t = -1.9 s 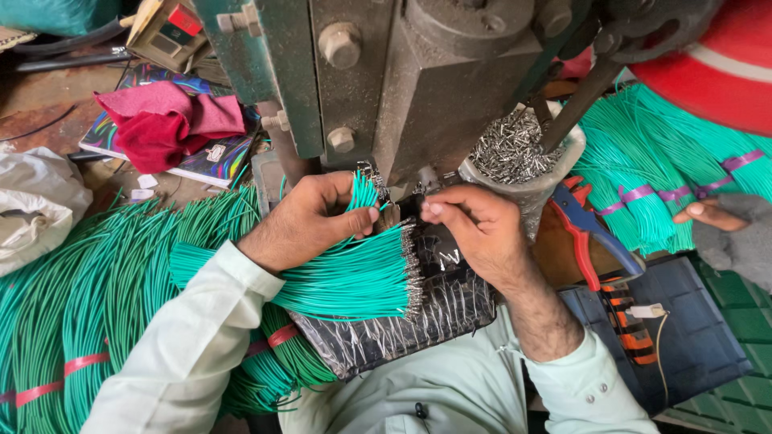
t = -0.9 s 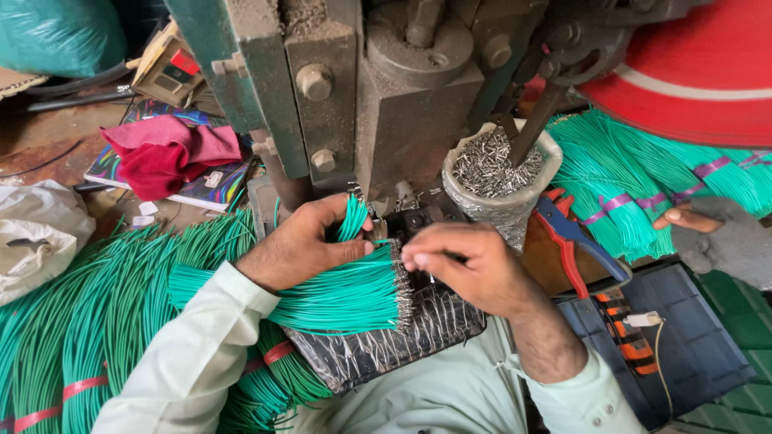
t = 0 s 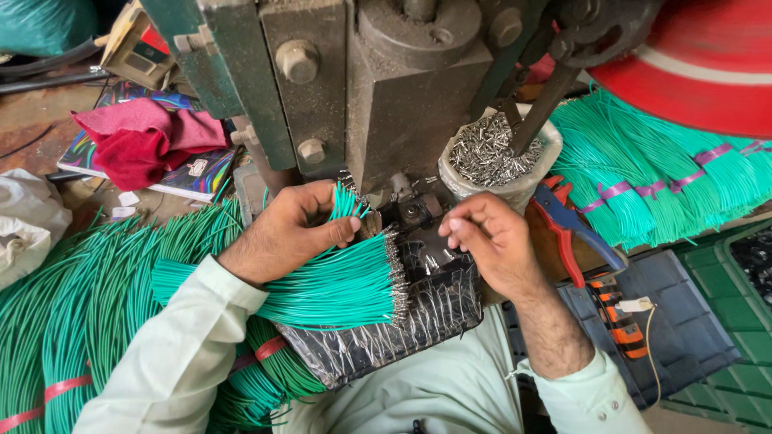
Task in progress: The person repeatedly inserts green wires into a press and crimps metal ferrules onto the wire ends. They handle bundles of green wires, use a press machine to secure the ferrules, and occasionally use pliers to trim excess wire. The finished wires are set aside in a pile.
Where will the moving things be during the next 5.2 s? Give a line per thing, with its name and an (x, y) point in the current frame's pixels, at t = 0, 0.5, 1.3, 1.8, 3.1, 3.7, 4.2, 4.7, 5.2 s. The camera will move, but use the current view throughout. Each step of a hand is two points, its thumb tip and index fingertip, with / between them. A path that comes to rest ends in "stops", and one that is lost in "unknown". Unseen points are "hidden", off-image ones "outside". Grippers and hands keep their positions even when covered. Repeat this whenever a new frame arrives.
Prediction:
right hand: (447, 223)/(444, 216) (388, 208)/(388, 208) (387, 214)/(386, 208) (431, 264)/(432, 256) (397, 208)/(394, 208) (391, 209)/(387, 206) (439, 266)/(439, 258) (393, 208)/(393, 206) (391, 212)/(392, 213)

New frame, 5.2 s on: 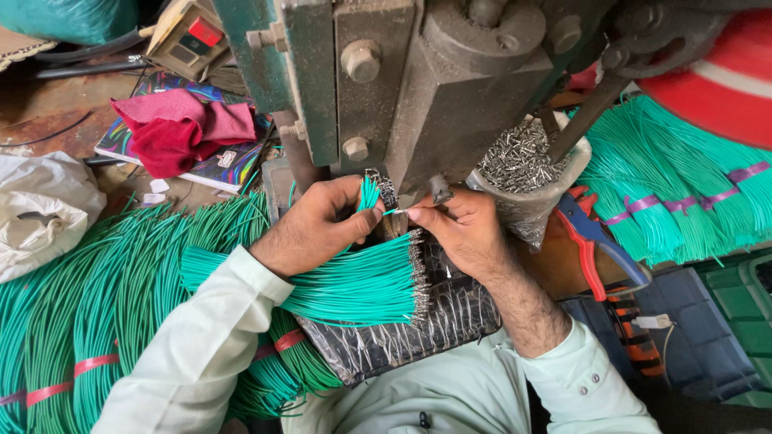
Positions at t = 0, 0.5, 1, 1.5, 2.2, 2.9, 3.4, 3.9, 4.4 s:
left hand: (380, 217)/(381, 218) (381, 216)/(378, 219) (382, 223)/(382, 215) (384, 222)/(385, 217) (382, 226)/(387, 221) (381, 217)/(382, 218) (384, 229)/(388, 221) (380, 246)/(380, 234) (385, 251)/(383, 237)
right hand: (415, 213)/(416, 214) (415, 216)/(412, 210) (460, 247)/(463, 243) (415, 212)/(413, 208) (450, 270)/(445, 255) (416, 212)/(415, 209) (428, 231)/(422, 223) (519, 170)/(514, 162) (465, 276)/(452, 260)

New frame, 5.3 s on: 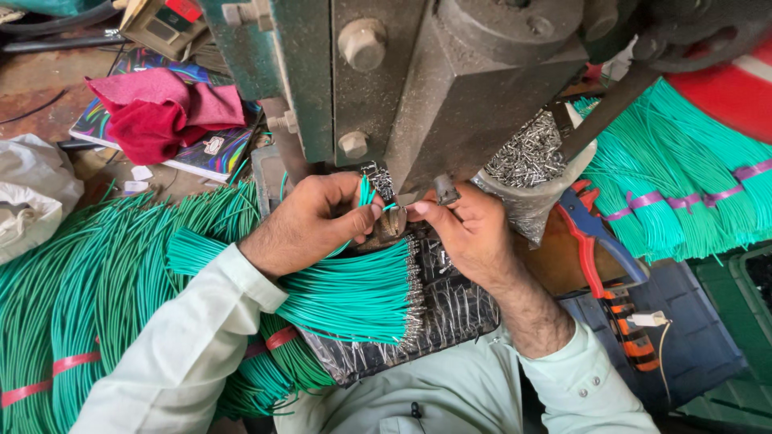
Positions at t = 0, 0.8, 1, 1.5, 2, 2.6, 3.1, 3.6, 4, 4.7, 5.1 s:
left hand: (377, 214)/(378, 219) (370, 213)/(383, 212) (380, 213)/(380, 212) (381, 233)/(388, 219) (370, 212)/(383, 205) (371, 207)/(384, 207) (377, 217)/(376, 217) (377, 217)/(379, 213) (376, 216)/(376, 217) (376, 217)/(379, 218) (381, 233)/(378, 220)
right hand: (421, 207)/(417, 205) (436, 240)/(432, 231) (440, 247)/(436, 239) (446, 226)/(443, 220) (413, 207)/(412, 203) (441, 248)/(442, 236) (452, 254)/(448, 240) (457, 247)/(453, 237) (461, 218)/(453, 206) (417, 208)/(415, 207) (433, 231)/(425, 222)

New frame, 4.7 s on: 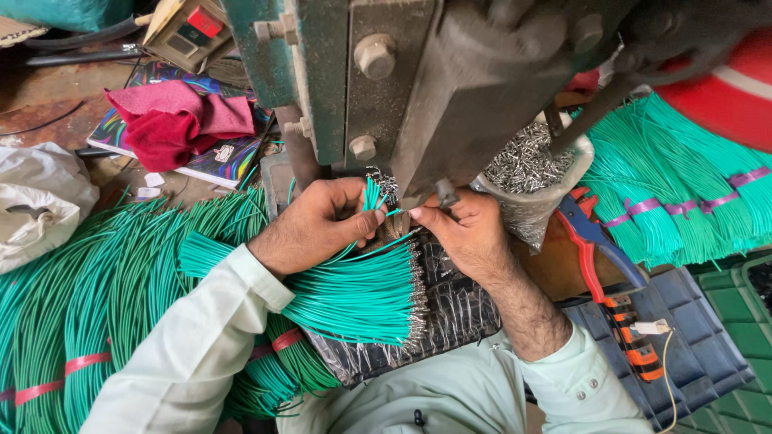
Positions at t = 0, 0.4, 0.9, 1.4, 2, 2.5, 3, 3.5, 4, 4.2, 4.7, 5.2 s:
left hand: (381, 220)/(383, 222) (385, 235)/(383, 223) (381, 218)/(381, 218) (381, 220)/(384, 216) (382, 218)/(382, 219) (379, 210)/(383, 215) (380, 216)/(382, 221) (381, 215)/(385, 220) (378, 220)/(380, 215) (380, 218)/(379, 216) (375, 221)/(381, 217) (376, 213)/(381, 218)
right hand: (420, 213)/(418, 211) (436, 234)/(428, 226) (459, 225)/(456, 221) (460, 254)/(465, 245) (418, 213)/(413, 206) (441, 240)/(435, 230) (431, 214)/(425, 207) (417, 212)/(418, 209) (469, 258)/(468, 245) (458, 235)/(453, 228) (417, 213)/(418, 212) (433, 235)/(426, 225)

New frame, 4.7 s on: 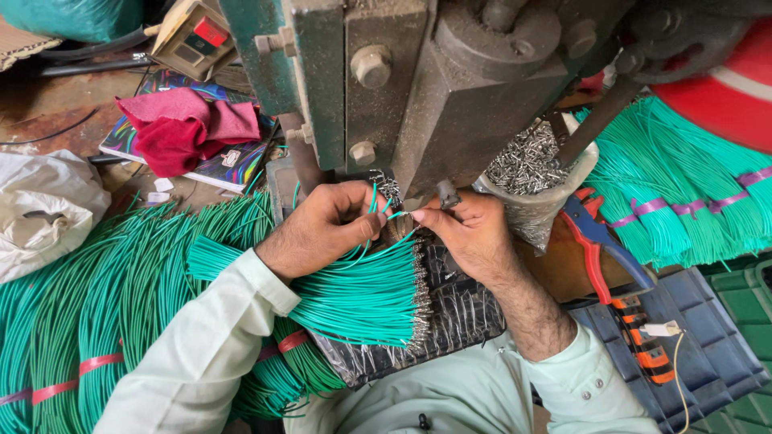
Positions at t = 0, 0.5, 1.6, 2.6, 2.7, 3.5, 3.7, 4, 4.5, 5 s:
left hand: (379, 225)/(385, 221) (380, 217)/(384, 222) (380, 222)/(384, 221) (382, 218)/(383, 225) (382, 215)/(383, 223) (384, 217)/(383, 222) (386, 219)/(384, 223) (386, 219)/(382, 226) (398, 245)/(389, 233) (384, 217)/(384, 219)
right hand: (420, 216)/(421, 215) (436, 239)/(429, 228) (421, 213)/(419, 211) (447, 215)/(440, 206) (450, 230)/(444, 220) (431, 213)/(424, 208) (421, 212)/(419, 212) (417, 215)/(420, 214) (481, 272)/(474, 263) (441, 217)/(434, 208)

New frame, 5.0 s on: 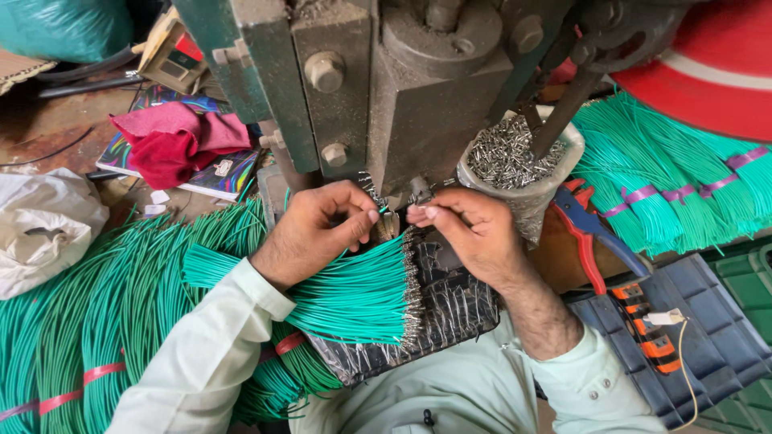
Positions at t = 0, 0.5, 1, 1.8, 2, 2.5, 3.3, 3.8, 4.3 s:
bundle of green wires with metal ferrules: (334, 291) (333, 292) (332, 299) outside outside hidden hidden hidden hidden
bundle of plain green wires: hidden hidden hidden hidden hidden hidden hidden (616, 85) (650, 118)
left hand: (372, 218)/(373, 220) (374, 223)/(375, 222) (338, 244)/(349, 230) outside outside (243, 389)/(218, 384) (295, 388)/(280, 376) (292, 332)/(275, 318) (280, 332)/(262, 319)
right hand: (428, 215)/(421, 207) (407, 214)/(407, 212) (463, 238)/(454, 230) (464, 246)/(460, 241) (486, 241)/(483, 239) (487, 245)/(484, 243) (450, 281)/(442, 273) (589, 139)/(604, 106) (611, 170)/(632, 128)

